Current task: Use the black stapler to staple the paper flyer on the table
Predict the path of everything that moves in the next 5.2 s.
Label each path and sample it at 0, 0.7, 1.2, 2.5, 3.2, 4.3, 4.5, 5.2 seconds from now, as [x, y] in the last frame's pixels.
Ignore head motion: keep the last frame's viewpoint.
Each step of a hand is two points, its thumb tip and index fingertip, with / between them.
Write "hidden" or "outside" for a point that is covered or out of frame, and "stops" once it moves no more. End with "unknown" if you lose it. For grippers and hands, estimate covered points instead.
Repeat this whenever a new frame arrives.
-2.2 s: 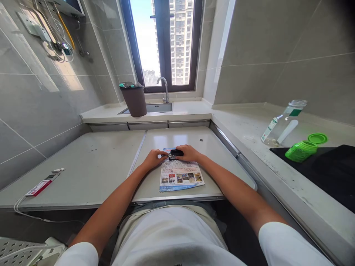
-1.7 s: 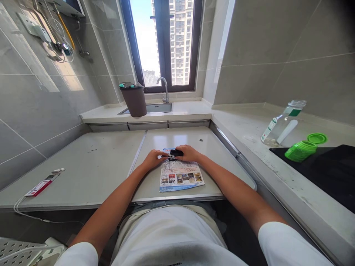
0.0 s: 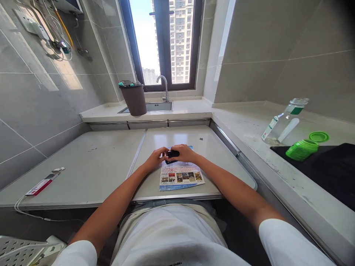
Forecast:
black stapler: [172, 155] [196, 141] [189, 146] [201, 148] [200, 149] [189, 136] [178, 148] [202, 147]
printed paper flyer: [181, 170] [177, 163] [177, 164] [179, 170] [179, 169] [179, 168] [179, 169] [203, 161]
right hand: [168, 160]/[173, 155] [192, 144]/[196, 142] [185, 152]/[189, 149] [184, 146]/[186, 148] [184, 151]/[184, 152] [187, 139]/[190, 138] [176, 151]/[179, 149] [201, 154]/[198, 149]

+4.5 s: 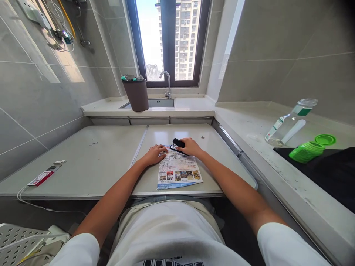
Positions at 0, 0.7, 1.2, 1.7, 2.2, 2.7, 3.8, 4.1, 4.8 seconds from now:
black stapler: [179, 145] [203, 146] [206, 146] stops
printed paper flyer: [179, 166] [203, 160] stops
right hand: [177, 148]/[180, 146] [202, 152]/[199, 147] [208, 133]/[212, 139] [211, 139]/[212, 142] [211, 140]/[212, 143] [211, 140]/[212, 143] [211, 140]/[212, 143] [207, 138]/[209, 141] [204, 143]/[202, 138]

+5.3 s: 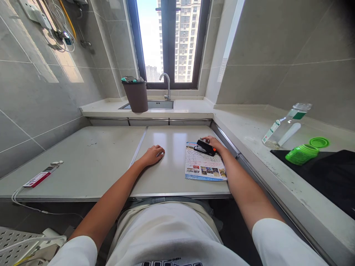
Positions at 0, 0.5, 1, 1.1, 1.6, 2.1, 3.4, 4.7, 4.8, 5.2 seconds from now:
black stapler: [205, 148] [205, 148] [187, 148] [182, 149] [159, 151] [171, 149] [176, 151] stops
printed paper flyer: [205, 161] [205, 161] [183, 161] [178, 162] [156, 168] [165, 164] [175, 165] stops
small strip of staples: [202, 138] hidden hidden hidden [158, 141] stops
left hand: [163, 155]/[164, 154] [163, 155]/[165, 154] [156, 150]/[159, 148] [152, 149]/[155, 147] [146, 145]/[148, 144] [152, 150]/[154, 149] [166, 156]/[166, 153] stops
right hand: [203, 145]/[201, 140] [202, 145]/[201, 140] [189, 143]/[185, 140] [183, 144]/[179, 140] [159, 147]/[160, 141] [178, 150]/[182, 143] [178, 153]/[176, 148] [181, 146]/[181, 148] [182, 147]/[180, 148] [182, 147]/[177, 147]

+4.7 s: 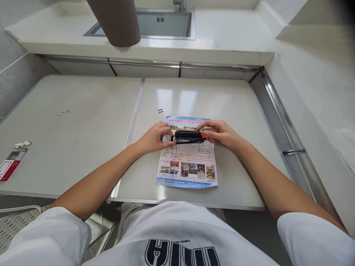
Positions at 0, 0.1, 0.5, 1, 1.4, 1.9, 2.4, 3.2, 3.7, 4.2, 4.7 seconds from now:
small strip of staples: [160, 111] [160, 111] [160, 111] [160, 111] [160, 111] [160, 111] [160, 111] [160, 111] [160, 111] [160, 111] [153, 110]
small strip of staples: hidden hidden hidden hidden hidden hidden hidden hidden hidden [215, 106] [224, 107]
left hand: [175, 143]/[172, 138] [175, 144]/[172, 138] [175, 141]/[174, 136] [174, 143]/[173, 138] [173, 144]/[172, 139] [174, 142]/[172, 138] [164, 123]/[169, 119] [162, 123]/[165, 123] [176, 153]/[176, 150] [161, 124]/[162, 124] [157, 116]/[157, 107]
right hand: [202, 133]/[198, 132] [203, 135]/[197, 132] [202, 132]/[192, 129] [202, 135]/[194, 132] [202, 136]/[191, 132] [189, 143]/[185, 131] [194, 143]/[186, 134] [191, 141]/[188, 134] [184, 159]/[180, 162] [217, 115]/[212, 111] [223, 110]/[220, 107]

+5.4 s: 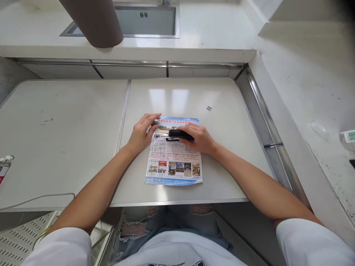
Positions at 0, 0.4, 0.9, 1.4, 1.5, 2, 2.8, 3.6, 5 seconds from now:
black stapler: [180, 135] [180, 135] [180, 135] [180, 135] [180, 135] [180, 136] [180, 136] [189, 133] [202, 123]
printed paper flyer: [175, 151] [175, 151] [175, 151] [175, 151] [175, 151] [175, 151] [175, 151] [175, 151] [170, 140]
left hand: [157, 124]/[162, 118] [161, 132]/[167, 126] [165, 135]/[169, 130] [163, 133]/[166, 131] [164, 135]/[167, 133] [166, 139]/[168, 138] [166, 141]/[168, 139] [167, 143]/[164, 138] [162, 133]/[163, 122]
right hand: [181, 139]/[175, 131] [182, 138]/[176, 130] [182, 139]/[176, 131] [182, 138]/[177, 131] [182, 138]/[177, 131] [182, 139]/[177, 132] [182, 139]/[177, 132] [187, 138]/[183, 128] [198, 128]/[196, 120]

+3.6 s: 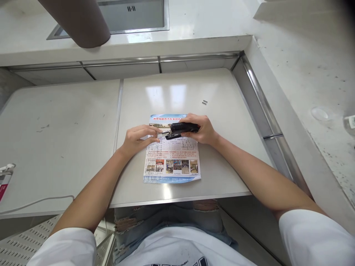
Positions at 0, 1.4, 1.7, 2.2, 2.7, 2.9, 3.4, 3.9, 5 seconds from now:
black stapler: [184, 129] [197, 119] [193, 121] [190, 124] [185, 124] [183, 125] [201, 118] [176, 128] [212, 126]
printed paper flyer: [172, 149] [166, 138] [169, 142] [171, 148] [171, 148] [171, 149] [171, 148] [170, 150] [210, 143]
left hand: [161, 142]/[158, 136] [157, 131]/[157, 120] [161, 136]/[163, 125] [163, 138]/[165, 128] [162, 137]/[165, 127] [162, 137]/[165, 127] [160, 136]/[164, 128] [153, 126]/[159, 126] [145, 120]/[149, 124]
right hand: [181, 134]/[177, 125] [194, 124]/[191, 115] [190, 127]/[185, 118] [189, 126]/[182, 119] [190, 126]/[182, 121] [190, 127]/[181, 121] [207, 122]/[203, 118] [180, 131]/[178, 122] [214, 137]/[211, 129]

